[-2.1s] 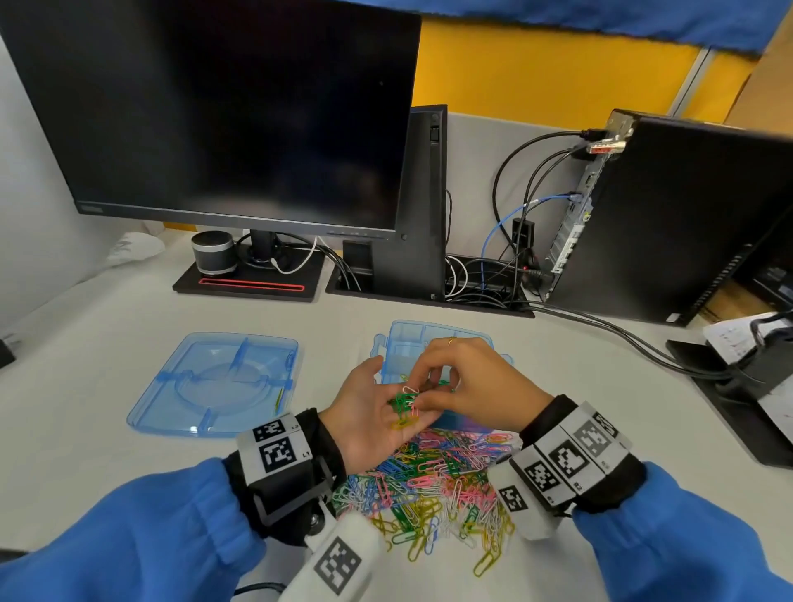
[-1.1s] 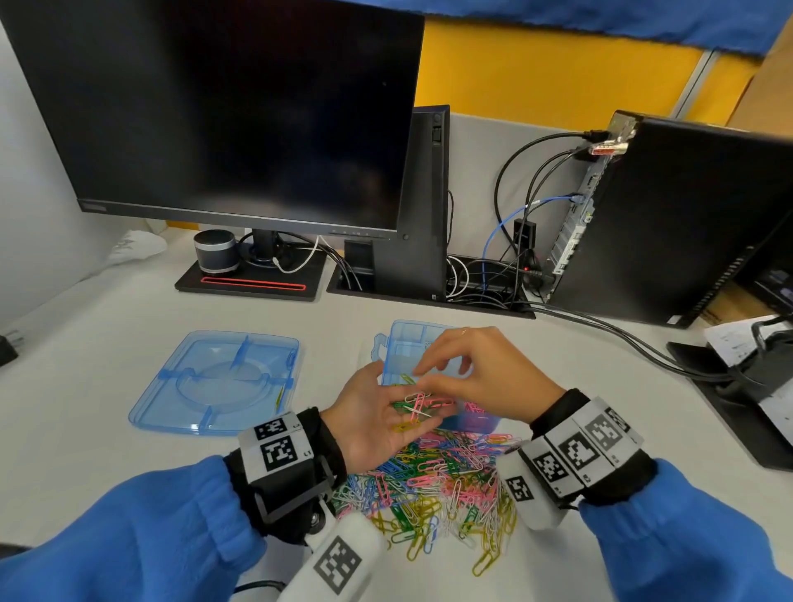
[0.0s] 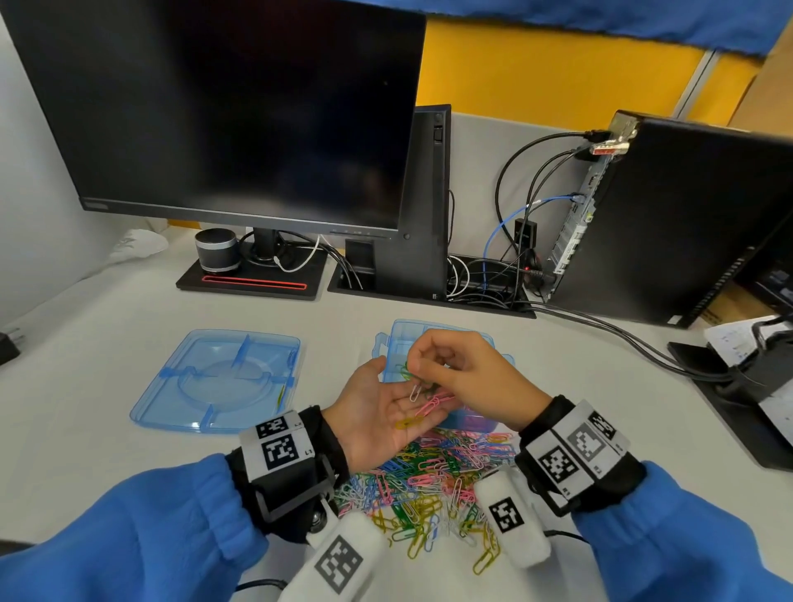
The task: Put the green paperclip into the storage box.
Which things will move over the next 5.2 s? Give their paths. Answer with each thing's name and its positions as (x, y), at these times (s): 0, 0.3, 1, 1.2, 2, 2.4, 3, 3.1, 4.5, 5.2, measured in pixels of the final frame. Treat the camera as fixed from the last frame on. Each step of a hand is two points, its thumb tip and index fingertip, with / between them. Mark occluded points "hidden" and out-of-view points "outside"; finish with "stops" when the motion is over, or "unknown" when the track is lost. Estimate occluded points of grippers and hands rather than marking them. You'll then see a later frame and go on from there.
pink paperclip: (431, 405) (432, 406) (437, 420) (436, 421) (433, 400) (419, 395) (427, 393) (424, 397) hidden hidden
left hand: (393, 354)/(444, 387) (393, 363)/(441, 396) (401, 375)/(447, 408) (401, 376)/(445, 408) (393, 360)/(439, 390) (386, 352)/(431, 379) (395, 352)/(436, 381) (395, 356)/(434, 383) (401, 367)/(461, 360) (415, 405)/(424, 417)
right hand: (409, 363)/(408, 369) (423, 363)/(425, 369) (464, 352)/(459, 352) (460, 328)/(452, 326) (445, 325)/(438, 325) (424, 379)/(406, 363) (421, 400)/(416, 388) (423, 400)/(421, 392) (482, 377)/(474, 374) (431, 484)/(442, 451)

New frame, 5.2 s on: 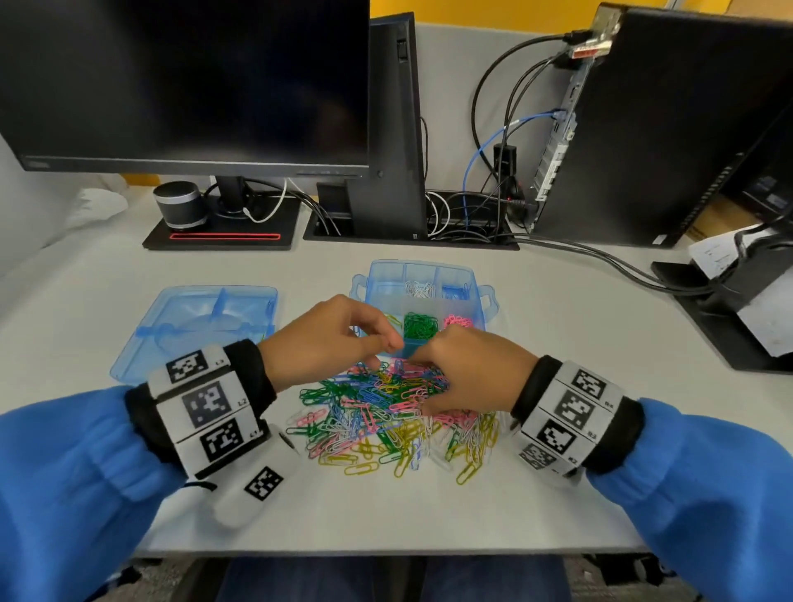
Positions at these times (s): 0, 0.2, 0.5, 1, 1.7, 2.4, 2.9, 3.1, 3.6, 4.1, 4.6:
bunch of mixed paperclips: hidden hidden (412, 360) (396, 340) (385, 338) (385, 339) (391, 344) (392, 344) (383, 330) (369, 322) (373, 322)
pink paperclip: hidden hidden hidden (414, 353) (401, 351) (399, 354) (410, 356) (411, 356) (401, 341) (394, 325) (389, 305)
left hand: (391, 338)/(402, 348) (388, 334)/(398, 344) (377, 316)/(393, 324) (411, 310)/(444, 303) (382, 304)/(432, 315) (372, 295)/(425, 318) (366, 277)/(429, 298) (371, 281)/(433, 307) (349, 272)/(413, 304) (337, 269)/(404, 286) (350, 280)/(416, 290)
right hand: (414, 411)/(424, 381) (412, 390)/(408, 374) (418, 367)/(414, 357) (405, 326)/(382, 317) (402, 296)/(394, 287) (437, 264)/(437, 269) (378, 333)/(379, 327) (382, 325)/(385, 322) (434, 268)/(431, 267) (388, 330)/(385, 315) (394, 297)/(396, 303)

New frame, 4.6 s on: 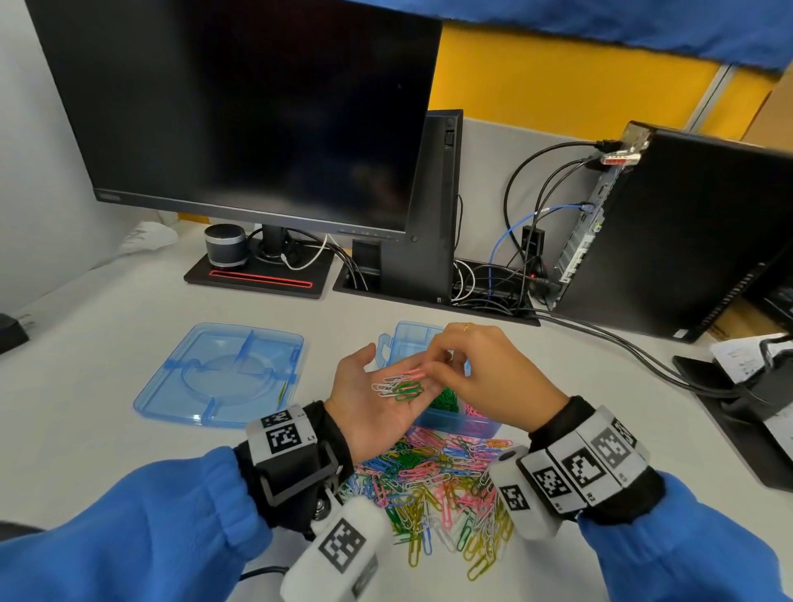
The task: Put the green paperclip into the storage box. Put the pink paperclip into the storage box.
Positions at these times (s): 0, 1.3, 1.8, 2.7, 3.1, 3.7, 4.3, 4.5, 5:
bunch of mixed paperclips: (398, 387) (409, 400) (410, 399) (397, 401) (398, 403) (401, 399) (402, 415) (396, 406) hidden
pink paperclip: (416, 374) (433, 363) hidden hidden hidden hidden hidden hidden hidden
left hand: (381, 343)/(444, 361) (422, 368)/(452, 380) (405, 358)/(447, 379) (392, 353)/(441, 376) (393, 357)/(439, 390) (397, 347)/(456, 382) (396, 375)/(445, 404) (392, 368)/(439, 388) (441, 301)/(461, 297)
right hand: (422, 366)/(423, 372) (443, 363)/(442, 367) (482, 370)/(480, 377) (410, 409)/(411, 411) (455, 354)/(446, 361) (417, 402)/(415, 404) (428, 360)/(425, 360) (440, 345)/(431, 343) (497, 312)/(489, 319)

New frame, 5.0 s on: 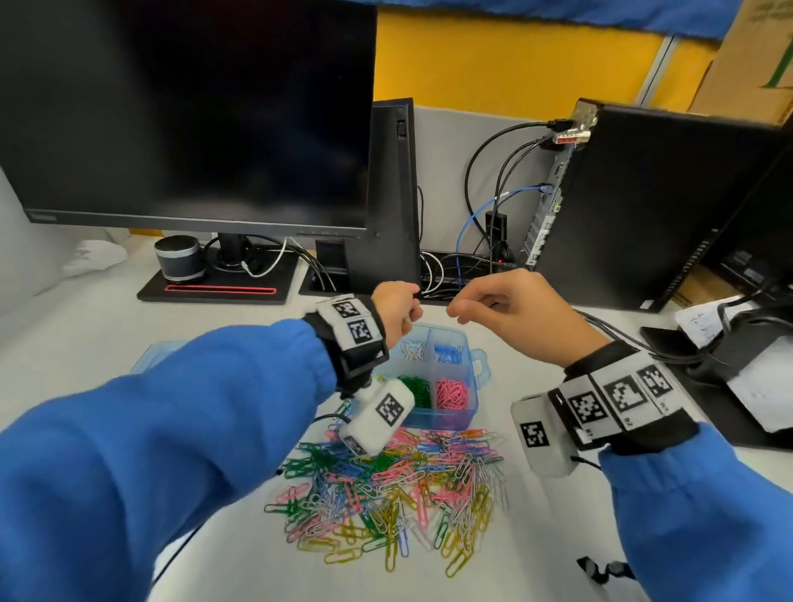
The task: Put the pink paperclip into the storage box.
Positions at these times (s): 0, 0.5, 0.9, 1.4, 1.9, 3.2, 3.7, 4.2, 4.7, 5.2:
bunch of mixed paperclips: hidden hidden hidden (370, 444) (380, 431) (370, 395) (367, 403) (368, 402) (354, 405) (368, 409)
left hand: (404, 296)/(422, 290) (435, 318)/(436, 321) (391, 370)/(395, 391) (345, 453)/(360, 466) (350, 389)/(353, 408) (374, 370)/(406, 374) (366, 378)/(409, 385) (358, 364)/(413, 389) (350, 361)/(390, 380) (359, 371)/(411, 381)
right hand: (456, 303)/(449, 311) (468, 325)/(462, 333) (471, 493)/(453, 473) (360, 476)/(363, 437) (382, 437)/(380, 427) (392, 392)/(397, 395) (406, 354)/(414, 361) (388, 406)/(382, 403) (359, 417)/(359, 409) (380, 372)/(373, 368)

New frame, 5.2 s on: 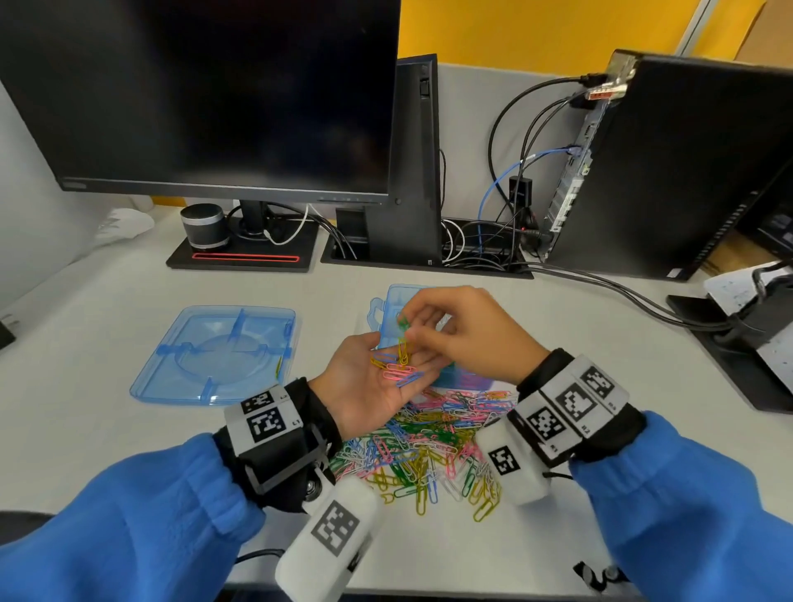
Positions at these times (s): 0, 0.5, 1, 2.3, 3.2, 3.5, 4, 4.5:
left hand: (388, 331)/(439, 341) (390, 329)/(444, 355) (380, 323)/(438, 349) (360, 321)/(433, 343) (381, 329)/(430, 340) (399, 342)/(437, 358) (402, 342)/(446, 359) (386, 331)/(399, 332)
right hand: (409, 331)/(403, 328) (422, 342)/(401, 327) (411, 349)/(410, 346) (399, 364)/(405, 358) (392, 381)/(388, 368) (407, 357)/(398, 354) (409, 348)/(411, 338) (474, 323)/(470, 321)

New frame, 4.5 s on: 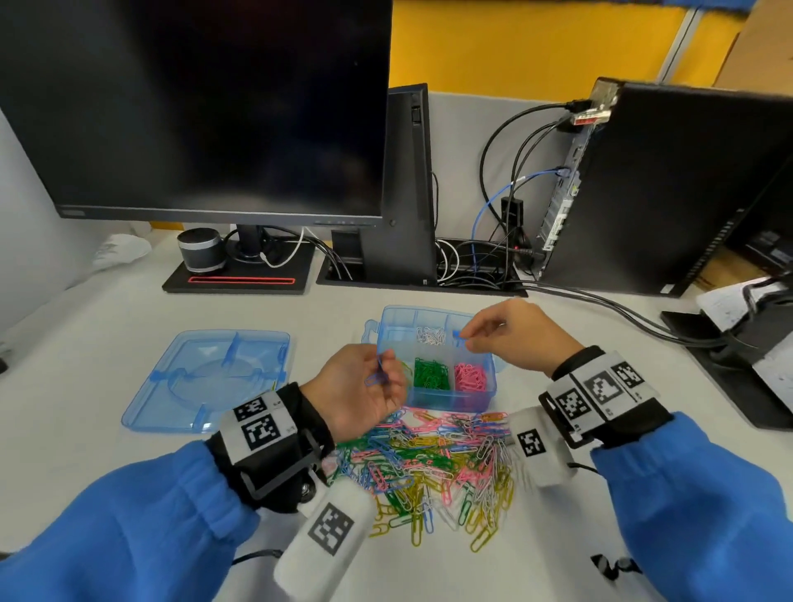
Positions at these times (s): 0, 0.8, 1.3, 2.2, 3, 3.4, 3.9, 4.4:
bunch of mixed paperclips: hidden hidden (366, 421) (398, 390) (452, 413) (455, 417) (457, 419) (448, 417)
left hand: (380, 354)/(392, 355) (492, 286)/(498, 293) (372, 433)/(372, 400) (408, 396)/(397, 383) (444, 414)/(472, 386) (457, 410)/(482, 394) (459, 399)/(467, 376) (427, 409)/(436, 401)
right hand: (468, 344)/(463, 343) (494, 346)/(491, 352) (454, 428)/(449, 423) (431, 378)/(414, 401) (452, 379)/(411, 374) (446, 383)/(416, 380) (450, 380)/(418, 377) (447, 383)/(401, 385)

